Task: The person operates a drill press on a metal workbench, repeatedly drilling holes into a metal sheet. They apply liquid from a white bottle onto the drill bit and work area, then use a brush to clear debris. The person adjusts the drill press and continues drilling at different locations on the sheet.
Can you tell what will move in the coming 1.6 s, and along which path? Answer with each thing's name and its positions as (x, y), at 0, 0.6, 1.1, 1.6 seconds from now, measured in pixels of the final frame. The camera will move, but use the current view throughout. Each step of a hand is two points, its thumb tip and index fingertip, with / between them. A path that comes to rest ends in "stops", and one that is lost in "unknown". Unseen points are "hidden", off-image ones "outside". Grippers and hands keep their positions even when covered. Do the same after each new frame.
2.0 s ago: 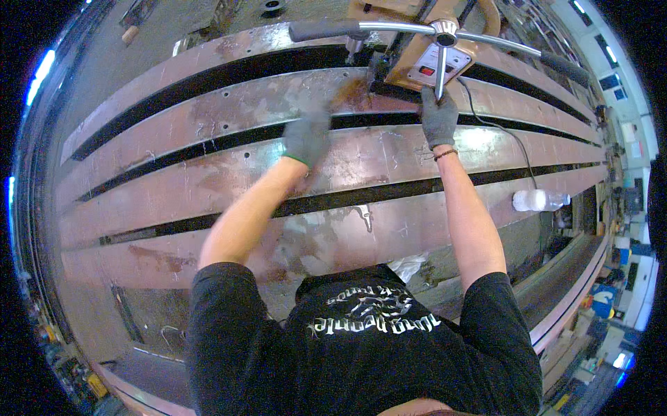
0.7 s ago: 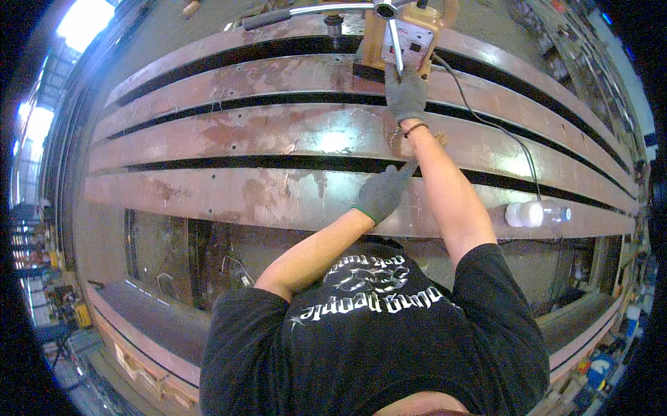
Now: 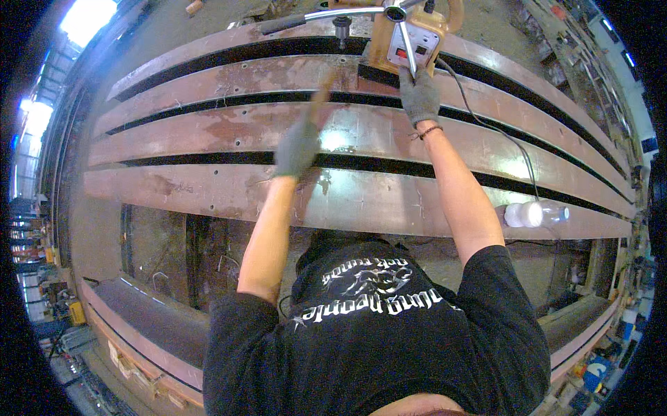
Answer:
brown stick-bristle brush: (316, 107) (243, 98) (329, 128) (301, 131)
left hand: (308, 130)/(306, 113) (240, 121)/(240, 104) (316, 138)/(321, 126) (322, 92)/(305, 80)

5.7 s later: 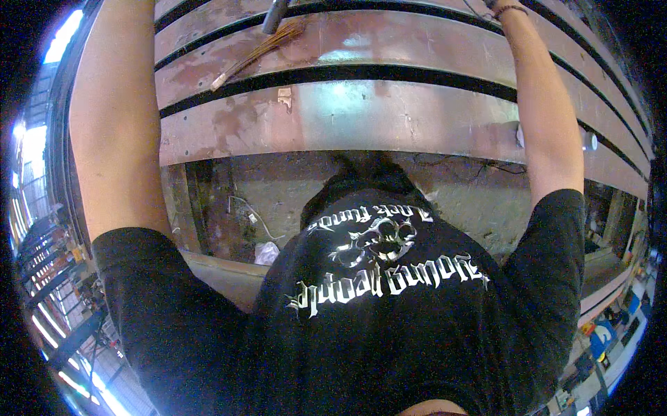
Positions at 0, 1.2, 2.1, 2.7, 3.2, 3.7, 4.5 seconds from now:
right hand: outside outside outside outside outside outside (345, 4)/(348, 10)

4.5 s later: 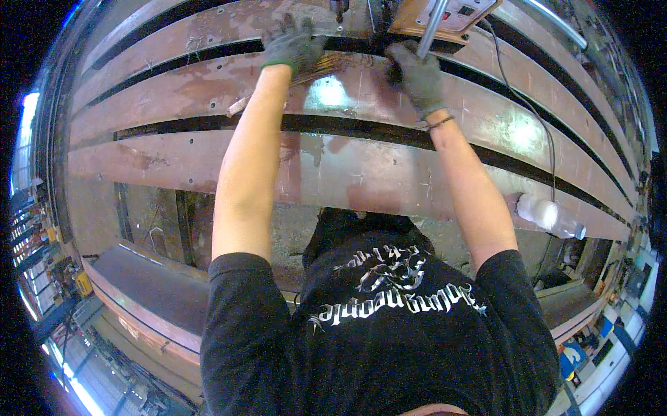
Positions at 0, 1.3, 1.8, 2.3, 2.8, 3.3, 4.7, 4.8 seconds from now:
brown stick-bristle brush: (298, 77) (305, 87) (272, 108) (239, 130) (211, 154) stops
plastic bottle of white liquid with blue cap: (548, 215) (548, 215) (548, 215) (548, 215) (534, 204) (519, 192) (374, 141) (374, 143)
yellow magnetic drill press with three-spoke feed handle: (432, 16) outside outside outside outside outside outside outside
left hand: (320, 34)/(308, 15) (272, 111)/(272, 101) (298, 192)/(294, 166) (351, 239)/(348, 209) (532, 216)/(543, 187) (526, 222)/(529, 177) (375, 123)/(394, 125) (374, 124)/(394, 126)
right hand: (392, 50)/(390, 55) outside (297, 38)/(308, 13) (219, 163)/(224, 129) (194, 27)/outside outside outside outside

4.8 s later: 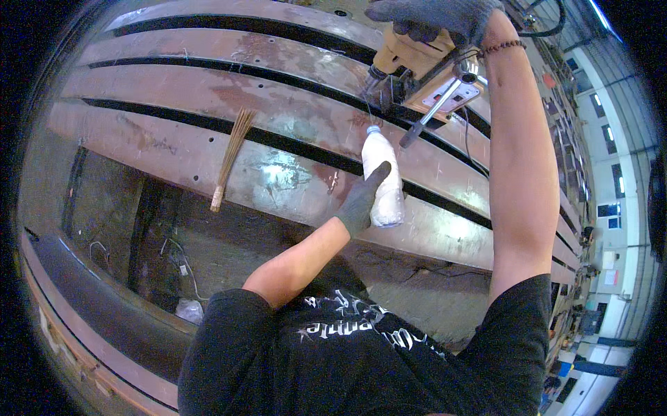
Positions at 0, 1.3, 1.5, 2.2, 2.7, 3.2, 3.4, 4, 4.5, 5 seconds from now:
right hand: (372, 10)/(389, 11) (361, 9)/(382, 11) (360, 10)/(382, 10) (361, 11)/(381, 12) (359, 13)/(378, 10) (354, 15)/(377, 13) (354, 14)/(376, 13) (351, 15)/(374, 13) (346, 17)/(367, 16) (346, 18)/(364, 19)

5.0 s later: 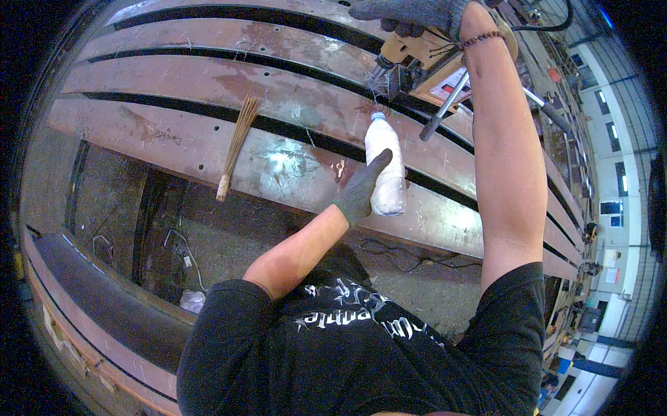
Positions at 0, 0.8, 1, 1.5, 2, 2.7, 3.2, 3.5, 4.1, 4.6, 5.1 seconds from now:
yellow magnetic drill press with three-spoke feed handle: (431, 60) (433, 62) (432, 62) (427, 60) (425, 60) (437, 65) (430, 62) (432, 62) (464, 51) (459, 43) (462, 43)
right hand: (357, 9)/(374, 11) (352, 12)/(372, 13) (349, 11)/(370, 11) (341, 14)/(361, 11) (336, 16)/(359, 8) (348, 18)/(368, 13) (337, 19)/(359, 13) outside (325, 30)/(341, 10) (316, 33)/(333, 24) (318, 31)/(335, 27)

